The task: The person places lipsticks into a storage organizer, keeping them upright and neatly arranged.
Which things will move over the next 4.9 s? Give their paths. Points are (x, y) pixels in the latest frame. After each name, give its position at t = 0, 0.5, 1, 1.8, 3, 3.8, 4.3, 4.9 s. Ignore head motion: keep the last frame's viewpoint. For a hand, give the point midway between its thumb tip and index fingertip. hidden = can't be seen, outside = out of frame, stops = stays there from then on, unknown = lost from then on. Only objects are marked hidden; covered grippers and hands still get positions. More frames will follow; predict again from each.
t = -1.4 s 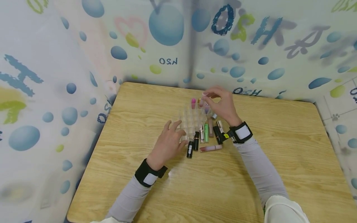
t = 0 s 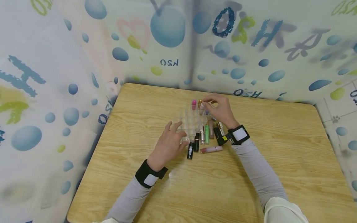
mauve and pink gradient lip gloss: (211, 149) (211, 149) (211, 149) (211, 149) (210, 150) (211, 144) (213, 141) (214, 134)
left hand: (184, 140) (184, 139) (194, 138) (204, 152) (202, 151) (202, 147) (191, 137) (186, 134)
right hand: (200, 102) (206, 107) (214, 128) (213, 151) (213, 150) (212, 143) (214, 140) (213, 133)

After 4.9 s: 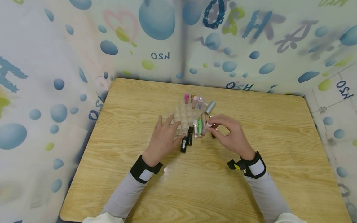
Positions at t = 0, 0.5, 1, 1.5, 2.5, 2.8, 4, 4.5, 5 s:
mauve and pink gradient lip gloss: (206, 128) (206, 116) (206, 108) (204, 104) (203, 104) stops
right hand: (205, 127) (204, 116) (204, 106) (203, 100) (200, 101) (200, 102) (199, 106) (199, 106) (204, 108)

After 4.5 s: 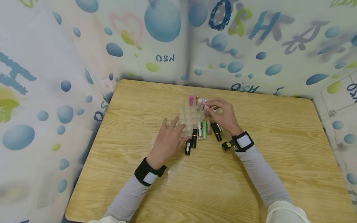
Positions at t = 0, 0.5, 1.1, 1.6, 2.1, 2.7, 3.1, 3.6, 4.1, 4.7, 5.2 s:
black lipstick with gold band: (216, 131) (216, 131) (216, 131) (217, 132) (220, 131) (212, 138) (208, 142) (206, 146) (207, 147) (207, 142) (205, 141)
right hand: (204, 108) (209, 109) (218, 130) (215, 139) (220, 138) (217, 143) (214, 146) (211, 147) (200, 148) (203, 141) (203, 140)

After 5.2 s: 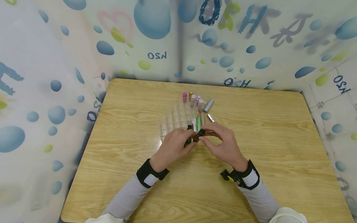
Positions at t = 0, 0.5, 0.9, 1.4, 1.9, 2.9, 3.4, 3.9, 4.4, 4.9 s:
black lipstick with gold band: (199, 135) (196, 130) (196, 118) (189, 104) (187, 99) stops
left hand: (194, 141) (187, 134) (177, 129) stops
right hand: (197, 134) (196, 132) (196, 117) (189, 102) (185, 94) (183, 97) (182, 100) (187, 98) (207, 107) (211, 121)

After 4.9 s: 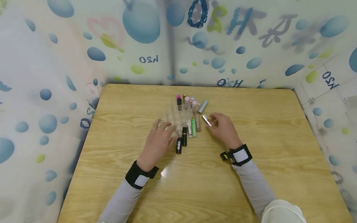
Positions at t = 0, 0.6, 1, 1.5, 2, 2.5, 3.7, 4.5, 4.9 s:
shiny silver lipstick: (207, 121) (208, 121) (204, 124) (194, 132) (190, 137) (191, 136) (187, 132) (189, 120) (187, 110)
left hand: (174, 132) (174, 131) (181, 131) (183, 132) (184, 138) (186, 138) (182, 135) (171, 133) (171, 133)
right hand: (205, 122) (208, 124) (203, 127) (195, 134) (191, 138) (191, 135) (188, 132) (191, 112) (187, 104)

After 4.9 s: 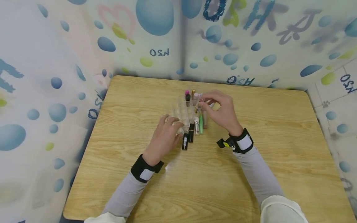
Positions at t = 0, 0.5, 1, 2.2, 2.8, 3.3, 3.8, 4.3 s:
right hand: (198, 101) (196, 97) (194, 100) (192, 103) (194, 103) (195, 122) (185, 145) (184, 149)

